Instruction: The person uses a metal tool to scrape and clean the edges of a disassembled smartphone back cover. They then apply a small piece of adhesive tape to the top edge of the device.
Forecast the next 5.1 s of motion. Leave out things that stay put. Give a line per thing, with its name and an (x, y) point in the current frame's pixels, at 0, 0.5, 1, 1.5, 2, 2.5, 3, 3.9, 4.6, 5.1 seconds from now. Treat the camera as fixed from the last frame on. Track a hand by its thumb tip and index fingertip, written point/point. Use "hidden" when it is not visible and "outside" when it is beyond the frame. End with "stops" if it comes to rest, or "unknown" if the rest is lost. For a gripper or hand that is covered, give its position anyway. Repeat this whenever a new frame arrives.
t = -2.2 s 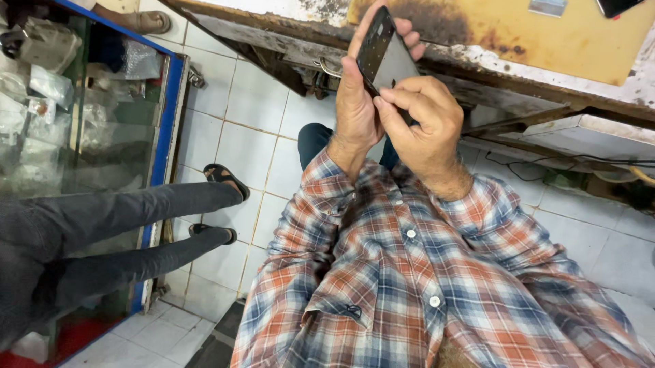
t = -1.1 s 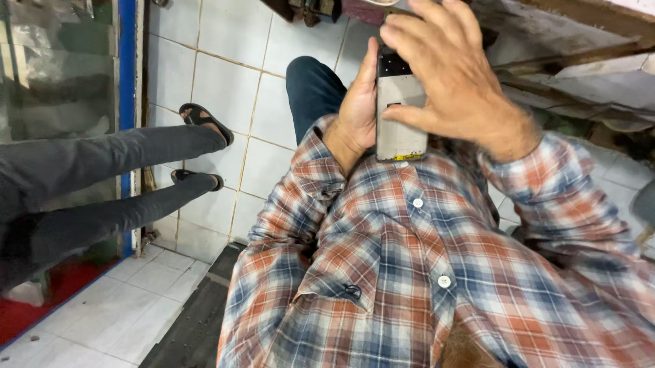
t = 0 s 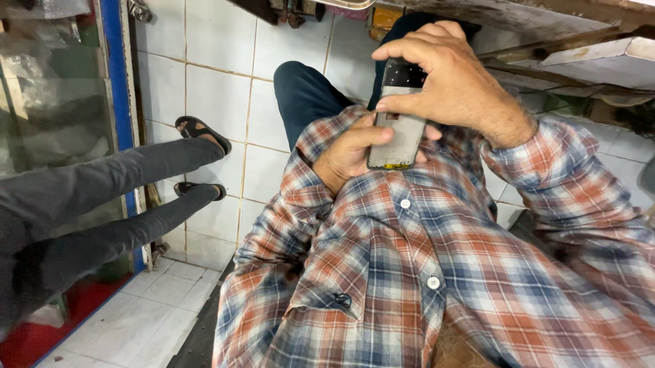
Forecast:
disassembled grey smartphone body: (398, 117) (408, 117) (537, 156) (540, 86) (594, 159) (446, 27) (452, 38) stops
left hand: (385, 118)/(421, 109) (407, 139)/(433, 115) (511, 215)/(574, 140) (572, 135)/(594, 51) (535, 162)/(632, 126) outside/(478, 15) outside/(487, 12) (413, 5)/(475, 15) stops
right hand: (388, 106)/(383, 62) (398, 105)/(392, 63) outside outside outside outside outside outside outside outside

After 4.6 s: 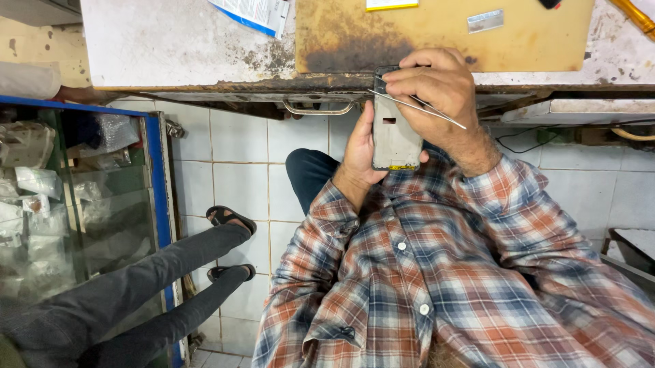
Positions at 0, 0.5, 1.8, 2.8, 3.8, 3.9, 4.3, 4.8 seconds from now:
metal tweezers: (419, 108) (420, 124) (391, 140) (402, 138) (395, 133) (394, 135) (394, 136) (393, 160)
right hand: (388, 91)/(393, 88) (391, 95)/(397, 96) (385, 93)/(390, 95) (384, 96)/(392, 94) (388, 88)/(390, 84) (388, 87)/(390, 83) (388, 89)/(390, 86) (385, 110)/(389, 110)

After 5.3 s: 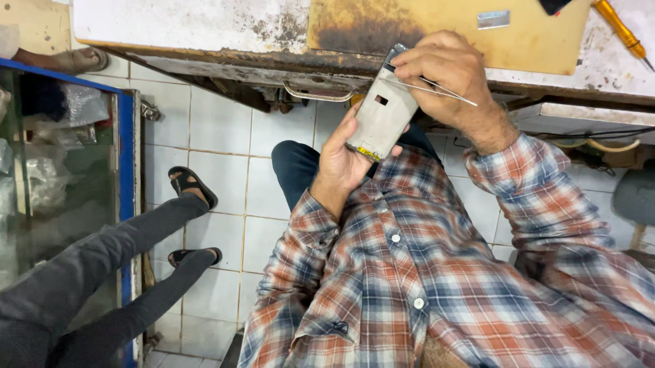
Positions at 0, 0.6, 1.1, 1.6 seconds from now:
disassembled grey smartphone body: (386, 104) (373, 93) stops
metal tweezers: (431, 91) (464, 64) (462, 60) (456, 62)
left hand: (350, 118)/(379, 99) (349, 108)/(360, 87) (351, 108)/(355, 91) (349, 107)/(352, 91)
right hand: (400, 78)/(406, 77) (428, 56)/(435, 54) (421, 63)/(425, 58) (413, 67)/(418, 62)

